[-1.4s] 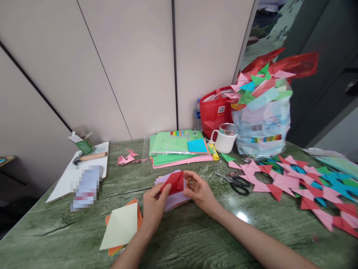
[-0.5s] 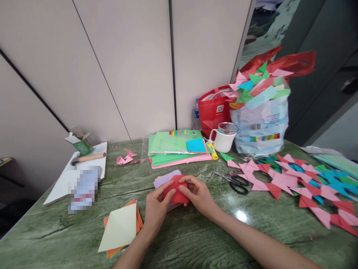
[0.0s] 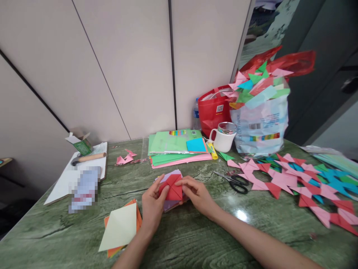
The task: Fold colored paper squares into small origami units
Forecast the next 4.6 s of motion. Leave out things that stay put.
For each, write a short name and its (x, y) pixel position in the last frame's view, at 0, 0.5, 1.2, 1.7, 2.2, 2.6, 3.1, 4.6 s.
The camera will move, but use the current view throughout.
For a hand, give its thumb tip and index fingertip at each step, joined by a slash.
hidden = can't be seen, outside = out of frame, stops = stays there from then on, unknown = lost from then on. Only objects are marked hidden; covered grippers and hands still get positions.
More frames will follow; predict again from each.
left hand: (168, 187)/(166, 175) (175, 191)/(177, 181) (182, 194)/(181, 193) (179, 190)/(178, 192) (180, 192)/(179, 191) (180, 197)/(181, 188) (181, 198)/(179, 191) (173, 187)/(173, 186)
right hand: (182, 186)/(175, 186) (180, 189)/(176, 186) (181, 185)/(183, 177) (179, 192)/(178, 182) (182, 184)/(182, 185) (185, 185)/(180, 184) (182, 191)/(179, 183) (180, 187)/(179, 188)

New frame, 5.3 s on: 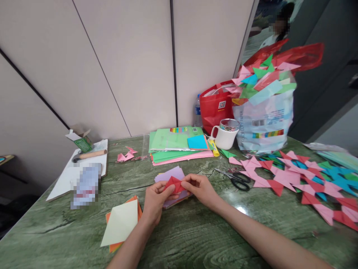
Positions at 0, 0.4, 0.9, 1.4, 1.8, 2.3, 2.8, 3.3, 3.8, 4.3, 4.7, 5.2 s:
red origami paper: (175, 186) (176, 185) (175, 187) (177, 186) (177, 185) (178, 184) (177, 188) (178, 187) (181, 189) (177, 188) stops
right hand: (181, 184)/(182, 187) (182, 182)/(182, 183) (181, 186)/(178, 183) (180, 192)/(176, 183) (180, 189)/(177, 186) (179, 188)/(178, 189) (178, 190)/(177, 189) (182, 190)/(179, 191) (182, 190)/(179, 193) stops

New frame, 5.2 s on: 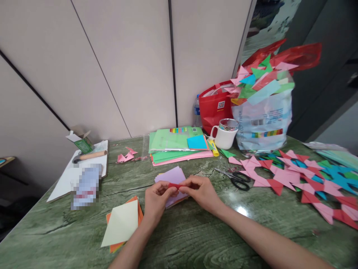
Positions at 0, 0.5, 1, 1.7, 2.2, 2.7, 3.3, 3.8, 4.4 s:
red origami paper: (175, 186) (175, 186) (182, 193) (195, 175) (195, 174) (199, 169) stops
yellow paper square: hidden hidden hidden (182, 191) (182, 191) (181, 190) (179, 193) (179, 193) (191, 179)
lavender-topped paper stack: (171, 186) (171, 186) (171, 186) (171, 185) (167, 183) (165, 182) stops
left hand: (177, 188)/(175, 188) (179, 189)/(176, 191) (185, 194)/(184, 189) (176, 198)/(185, 187) (176, 197)/(176, 179) (173, 194)/(173, 180) (171, 192)/(172, 180) stops
right hand: (179, 189)/(179, 189) (180, 187)/(182, 187) (181, 185)/(182, 189) (198, 164)/(197, 162) (191, 176)/(190, 170) (190, 180)/(179, 171) (187, 184)/(181, 176) (185, 182)/(181, 179) (198, 169)/(195, 168)

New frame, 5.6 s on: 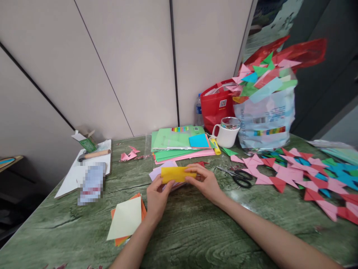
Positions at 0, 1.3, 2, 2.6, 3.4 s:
yellow paper square: (178, 175) (175, 184) (177, 185) stops
left hand: (174, 181)/(175, 178) (171, 180)/(167, 173) stops

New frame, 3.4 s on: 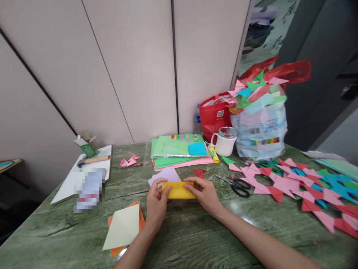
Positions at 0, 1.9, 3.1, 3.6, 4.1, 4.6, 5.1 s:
left hand: (171, 187)/(166, 182) (150, 233)/(143, 213) (173, 189)/(172, 183) (174, 189)/(174, 186) (176, 191)/(176, 188) (179, 194)/(180, 193) (176, 191)/(177, 189)
right hand: (185, 185)/(183, 183) (186, 183)/(185, 182) (185, 187)/(183, 185) (183, 188)/(181, 184) (183, 188)/(184, 191) (184, 187)/(184, 190) (180, 197)/(180, 182)

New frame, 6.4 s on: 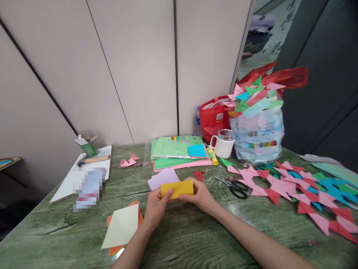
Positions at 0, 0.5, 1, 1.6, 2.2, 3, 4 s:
left hand: (175, 190)/(176, 191) (174, 190)/(176, 190) (170, 187)/(172, 186) (171, 188)/(171, 186) (178, 193)/(179, 190) (179, 195)/(179, 191) (173, 189)/(165, 170)
right hand: (179, 198)/(183, 189) (180, 199)/(183, 189) (183, 197)/(182, 182) (185, 186)/(185, 183) (183, 187)/(179, 185) (184, 185)/(181, 182) (185, 185)/(182, 182)

